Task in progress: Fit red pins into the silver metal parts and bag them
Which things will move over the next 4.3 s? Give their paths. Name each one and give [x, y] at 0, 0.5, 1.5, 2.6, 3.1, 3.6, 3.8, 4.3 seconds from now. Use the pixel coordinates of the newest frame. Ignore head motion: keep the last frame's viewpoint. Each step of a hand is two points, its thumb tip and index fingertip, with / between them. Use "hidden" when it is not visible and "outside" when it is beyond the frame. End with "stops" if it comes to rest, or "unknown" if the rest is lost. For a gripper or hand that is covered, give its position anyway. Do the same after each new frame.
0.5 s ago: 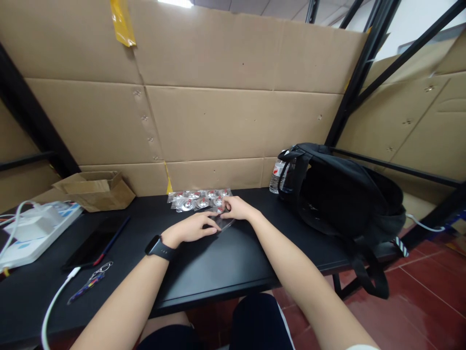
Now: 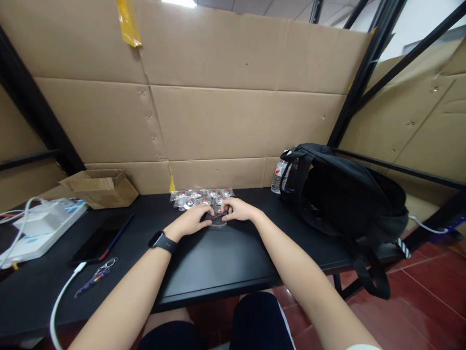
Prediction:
small clear plastic bag: [218, 220] [217, 208] stops
left hand: [209, 221]/[214, 217] [211, 211]/[210, 215] [211, 211]/[213, 213] [209, 215]/[212, 203] [193, 230]/[194, 217] [183, 249]/[181, 233] [182, 250]/[181, 233] [182, 238]/[181, 224]
right hand: [224, 222]/[223, 214] [226, 210]/[227, 212] [224, 209]/[220, 208] [226, 212]/[220, 201] [241, 224]/[240, 215] [239, 242]/[242, 225] [239, 243]/[242, 226] [239, 238]/[241, 223]

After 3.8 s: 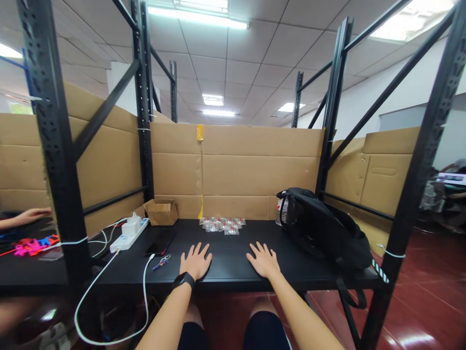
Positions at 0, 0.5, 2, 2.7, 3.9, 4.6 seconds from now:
small clear plastic bag: [232, 230] [232, 230] [232, 229] [234, 229] [235, 226] [234, 219]
left hand: [210, 255]/[209, 245] [210, 248]/[208, 240] [210, 238]/[210, 227] [233, 230]/[231, 225] [230, 223]/[233, 223] [230, 222]/[233, 221]
right hand: [249, 255]/[251, 245] [249, 252]/[251, 243] [233, 235]/[231, 231] [239, 221]/[236, 219] [240, 219]/[238, 219] [241, 217]/[240, 220]

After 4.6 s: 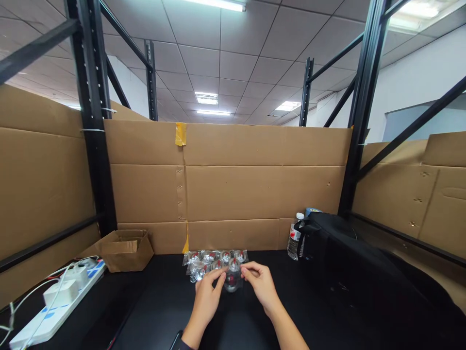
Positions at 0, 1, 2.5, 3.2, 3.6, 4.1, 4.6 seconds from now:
small clear plastic bag: [232, 276] [156, 266] stops
small clear plastic bag: hidden [243, 266] [224, 267] [228, 279] [226, 266] [168, 267] [170, 273]
silver metal disc pair with red pin: hidden [243, 268] [220, 265] [232, 281] [229, 283] stops
left hand: [225, 273]/[229, 268] [197, 276]/[204, 269] [225, 276]/[225, 276] [223, 277]/[224, 280] [221, 273]/[221, 264] [165, 261]/[160, 248] [195, 276]/[201, 266]
right hand: [242, 267]/[240, 268] [246, 277]/[241, 268] [235, 270]/[228, 270] [236, 269]/[234, 274] [237, 263]/[236, 265] [237, 274]/[234, 267] [238, 276]/[234, 267]

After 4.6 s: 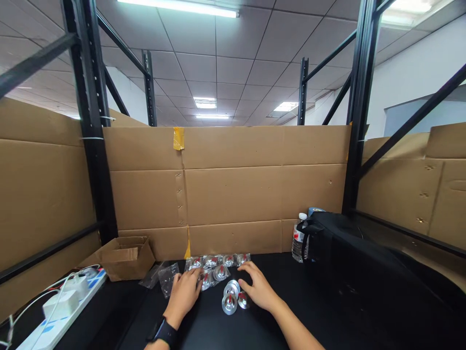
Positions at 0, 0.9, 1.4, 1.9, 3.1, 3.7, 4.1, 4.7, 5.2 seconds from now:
small clear plastic bag: [202, 279] [214, 274] [235, 287] [236, 287] [172, 266] stops
small clear plastic bag: [221, 273] [221, 273] [221, 273] [221, 273] [221, 273] [221, 273] [218, 274] [209, 273] [234, 282]
silver metal disc pair with red pin: [205, 280] [218, 276] [238, 296] [239, 294] [243, 312] stops
silver metal disc pair with red pin: [221, 273] [221, 273] [221, 273] [221, 273] [221, 273] [221, 273] [218, 273] [226, 281] [235, 290]
left hand: [198, 282]/[204, 271] [213, 269]/[213, 273] [242, 311]/[239, 284] [235, 284]/[241, 285] [168, 269]/[160, 256] [207, 285]/[214, 271] [213, 287]/[218, 277] [207, 276]/[213, 271] [231, 279]/[234, 276]
right hand: [242, 281]/[237, 271] [236, 283]/[233, 266] [239, 278]/[243, 269] [241, 278]/[240, 281] [243, 277]/[241, 274] [242, 276]/[240, 268] [242, 281]/[238, 270] [242, 281]/[238, 271] [240, 275]/[241, 277]

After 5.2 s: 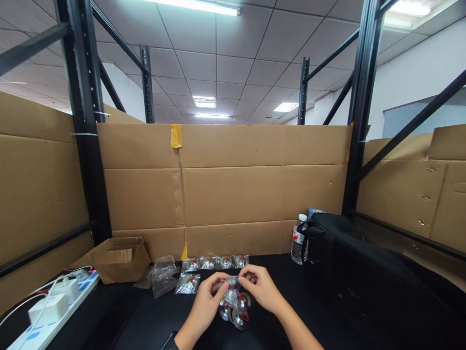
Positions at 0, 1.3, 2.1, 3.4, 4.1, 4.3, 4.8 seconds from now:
small clear plastic bag: [232, 287] [169, 267] hidden hidden hidden hidden hidden
small clear plastic bag: [188, 284] [188, 284] [191, 289] [230, 289] [234, 290] [235, 287] [233, 282]
silver metal disc pair with red pin: [232, 295] [259, 310] stops
silver metal disc pair with red pin: [189, 284] [189, 284] [190, 290] [232, 292] [238, 298] [241, 297] [237, 295]
left hand: [229, 282]/[232, 279] [161, 270]/[162, 261] [188, 300]/[192, 286] [232, 295]/[232, 284] [232, 288]/[233, 283] [230, 287]/[231, 282] [226, 280]/[229, 278]
right hand: [238, 279]/[239, 281] [241, 272]/[238, 268] [242, 281]/[237, 274] [238, 294]/[232, 284] [239, 287]/[239, 287] [239, 282]/[241, 284] [239, 275]/[237, 272]

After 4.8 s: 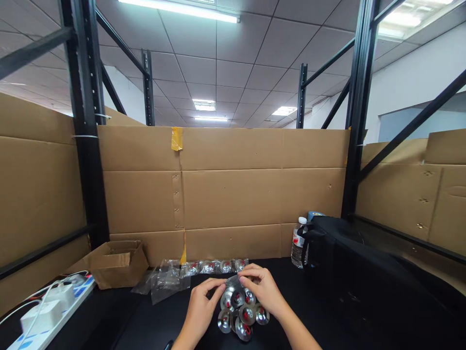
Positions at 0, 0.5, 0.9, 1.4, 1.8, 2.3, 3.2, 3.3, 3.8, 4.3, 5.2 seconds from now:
small clear plastic bag: [233, 287] [172, 277] [178, 273] hidden hidden hidden hidden hidden hidden hidden hidden
small clear plastic bag: [241, 264] [239, 265] [243, 266] [240, 288] [232, 301] [234, 283] [168, 270] [171, 270] hidden hidden hidden
small clear plastic bag: [226, 265] [226, 265] [226, 265] [226, 265] [226, 265] [226, 265] [226, 266] [228, 267] [238, 295] [236, 298] [170, 273]
silver metal disc pair with red pin: [237, 299] [244, 312] [244, 312] hidden hidden hidden hidden hidden hidden hidden hidden
silver metal disc pair with red pin: [240, 264] [242, 266] [243, 266] [241, 291] [238, 308] [240, 305] [242, 312] [242, 312] hidden hidden hidden
silver metal disc pair with red pin: [226, 265] [226, 265] [226, 265] [226, 265] [226, 265] [226, 265] [235, 287] [236, 290] [242, 305] [243, 305] hidden
left hand: [226, 284]/[229, 282] [162, 275]/[160, 269] [171, 271]/[171, 260] [221, 285]/[221, 274] [226, 316]/[231, 300] [222, 299]/[225, 277] [166, 272]/[162, 263] [171, 268]/[169, 260] [232, 302]/[230, 294] [231, 308]/[231, 296] [164, 271]/[161, 260]
right hand: [239, 279]/[237, 277] [237, 283]/[230, 267] [248, 273]/[242, 267] [246, 279]/[238, 279] [241, 294]/[232, 300] [236, 269]/[227, 270] [232, 271]/[227, 265] [233, 268]/[230, 263] [234, 298]/[239, 290] [236, 288]/[237, 287] [210, 278]/[205, 267]

